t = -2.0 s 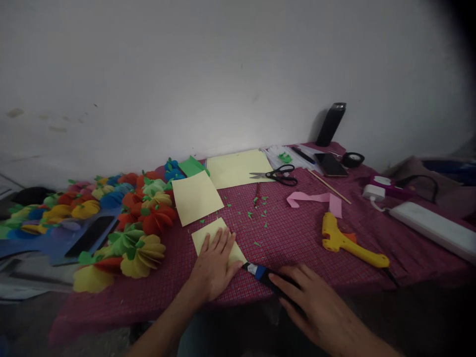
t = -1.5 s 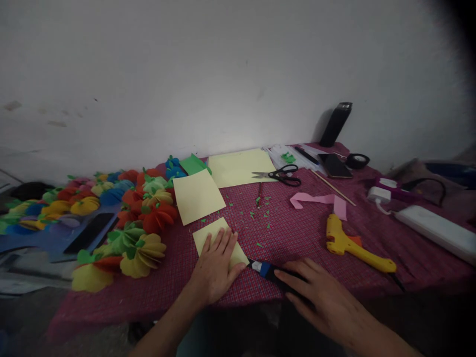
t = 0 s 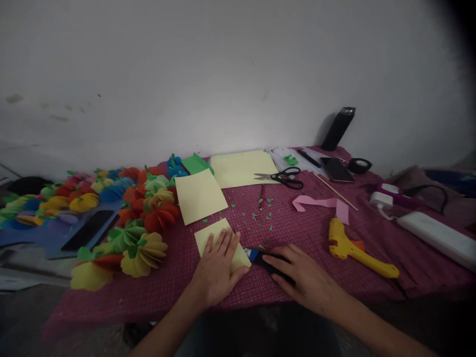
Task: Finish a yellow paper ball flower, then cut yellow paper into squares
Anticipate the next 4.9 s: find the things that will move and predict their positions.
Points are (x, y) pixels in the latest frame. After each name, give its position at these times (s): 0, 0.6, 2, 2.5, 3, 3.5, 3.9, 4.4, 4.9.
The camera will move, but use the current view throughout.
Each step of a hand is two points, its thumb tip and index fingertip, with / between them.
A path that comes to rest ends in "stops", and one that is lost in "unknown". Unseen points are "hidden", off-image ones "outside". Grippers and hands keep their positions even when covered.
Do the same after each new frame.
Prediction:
blue and black utility knife: (263, 260) (264, 253) (259, 250) (258, 246) (251, 241) (247, 238) (250, 235) (250, 230) (261, 222)
left hand: (247, 269)/(241, 235) (234, 247)/(230, 222) unknown
right hand: (279, 274)/(263, 258) (281, 269)/(265, 254) (271, 264)/(258, 249) (269, 259)/(257, 245) (261, 252)/(250, 239) (255, 248)/(246, 236) (260, 246)/(250, 234) (259, 242)/(249, 230) (270, 235)/(263, 222)

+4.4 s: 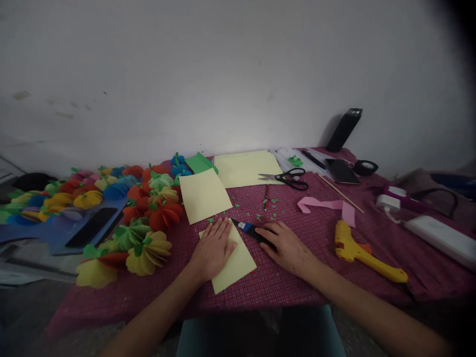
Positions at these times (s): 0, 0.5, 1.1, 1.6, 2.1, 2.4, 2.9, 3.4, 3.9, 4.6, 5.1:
blue and black utility knife: (254, 231) (267, 223) (259, 212) (262, 203) stops
yellow paper piece: (228, 256) (229, 255) (228, 256) (229, 256) (228, 256) (238, 230) (247, 218) (260, 202) (283, 179) (252, 216) (252, 226)
yellow paper piece: hidden hidden hidden hidden hidden hidden (227, 200) (252, 215) (245, 219) (249, 201) (249, 201)
left hand: (235, 243)/(234, 223) (235, 243)/(235, 223) (215, 234)/(216, 217) (219, 238)/(224, 218) (221, 236)/(225, 215) (221, 229)/(220, 209) (228, 208)/(232, 204) (226, 207)/(230, 209) (220, 207)/(211, 194) (237, 215)/(238, 217) (236, 217)/(237, 214)
right hand: (265, 243)/(254, 231) (276, 236)/(268, 223) (262, 220)/(261, 210) (248, 233)/(243, 224) (234, 248)/(238, 248) (248, 227)/(248, 232) (257, 216)/(256, 223) (265, 203)/(264, 212) (287, 185)/(280, 185) (262, 208)/(257, 215) (263, 214)/(253, 216)

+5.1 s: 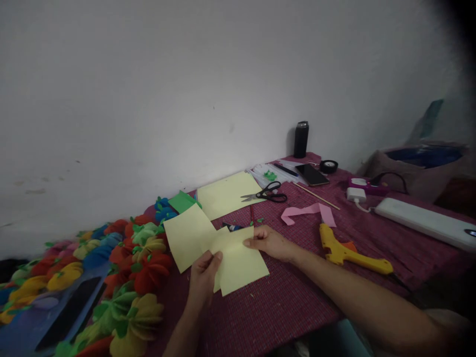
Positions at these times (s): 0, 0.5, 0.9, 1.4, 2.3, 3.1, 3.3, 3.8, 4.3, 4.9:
yellow paper piece: (239, 259) (238, 266) (237, 266) (240, 267) (234, 261) (236, 253) (236, 252) (239, 291) (240, 294) (243, 303)
left hand: (222, 254)/(225, 249) (219, 257)/(222, 257) (220, 258)/(220, 260) (232, 258)/(222, 241) (226, 255)/(215, 238) (227, 256)/(215, 238) (227, 257)/(210, 237) (242, 278)/(244, 283) (237, 270)/(238, 283) (242, 277)/(240, 292)
right hand: (245, 244)/(239, 247) (247, 244)/(241, 247) (250, 247)/(242, 250) (245, 256)/(240, 254) (244, 254)/(251, 260) (246, 246)/(250, 252) (246, 245)/(249, 250) (247, 277)/(259, 279) (246, 275)/(257, 277) (248, 266)/(254, 270)

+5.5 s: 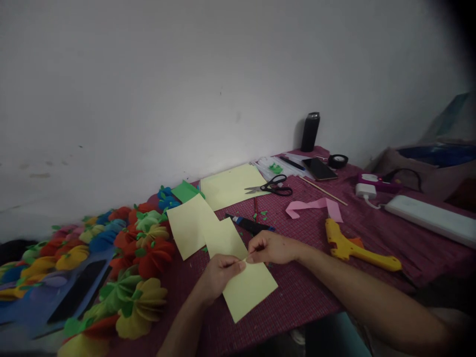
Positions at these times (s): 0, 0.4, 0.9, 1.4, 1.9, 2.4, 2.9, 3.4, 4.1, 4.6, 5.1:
yellow paper piece: (248, 288) (253, 266) (247, 249) (252, 282) (250, 266) (250, 206) (246, 210) (240, 270) (242, 280) stops
yellow paper piece: (226, 243) (226, 243) (226, 243) (226, 243) (226, 243) (230, 252) (228, 248) (203, 250) stops
left hand: (246, 264)/(247, 277) (231, 253)/(229, 272) (220, 237)/(227, 234) (247, 260)/(247, 271) (226, 247)/(224, 257) (216, 243)/(197, 230) (208, 239)/(193, 224) (227, 243)/(228, 235) (239, 259)/(237, 265) stops
right hand: (248, 263)/(253, 266) (256, 243)/(262, 246) (252, 232)/(257, 236) (248, 262)/(255, 266) (260, 246)/(264, 248) (266, 204)/(267, 211) (261, 208)/(263, 215) (254, 256)/(255, 257) (253, 266)/(259, 270) (250, 267)/(252, 267) (253, 265)/(257, 270)

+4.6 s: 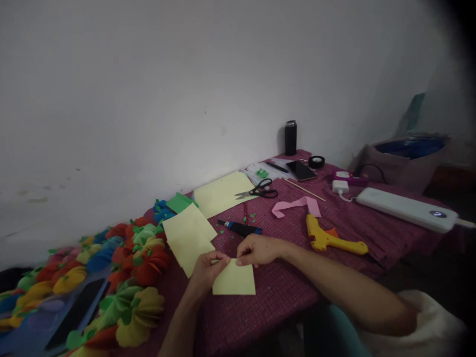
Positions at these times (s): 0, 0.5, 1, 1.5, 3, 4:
left hand: (230, 259)/(229, 265) (229, 260)/(230, 266) (218, 251)/(218, 257) (232, 260)/(232, 259) (229, 258)/(228, 266) (216, 249)/(218, 249)
right hand: (238, 265)/(241, 266) (241, 264)/(246, 268) (241, 260)/(247, 266) (239, 271)/(249, 276) (240, 264)/(242, 267) (237, 257)/(242, 264)

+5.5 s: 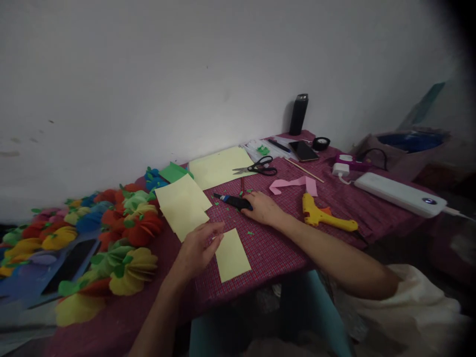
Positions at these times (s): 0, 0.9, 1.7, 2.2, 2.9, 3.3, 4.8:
blue and black utility knife: (236, 201) (274, 226) (281, 283) (275, 275) (277, 272) (281, 272) (275, 264)
yellow paper piece: (231, 255) (232, 247) stops
left hand: (222, 237)/(226, 226) (231, 266)/(234, 254) (225, 262)/(230, 253) (234, 255)/(239, 237) unknown
right hand: (243, 209)/(244, 199) (279, 242)/(267, 232) (307, 302)/(278, 278) (299, 292)/(273, 269) (298, 294)/(275, 270) (300, 291)/(277, 267) (292, 281)/(272, 260)

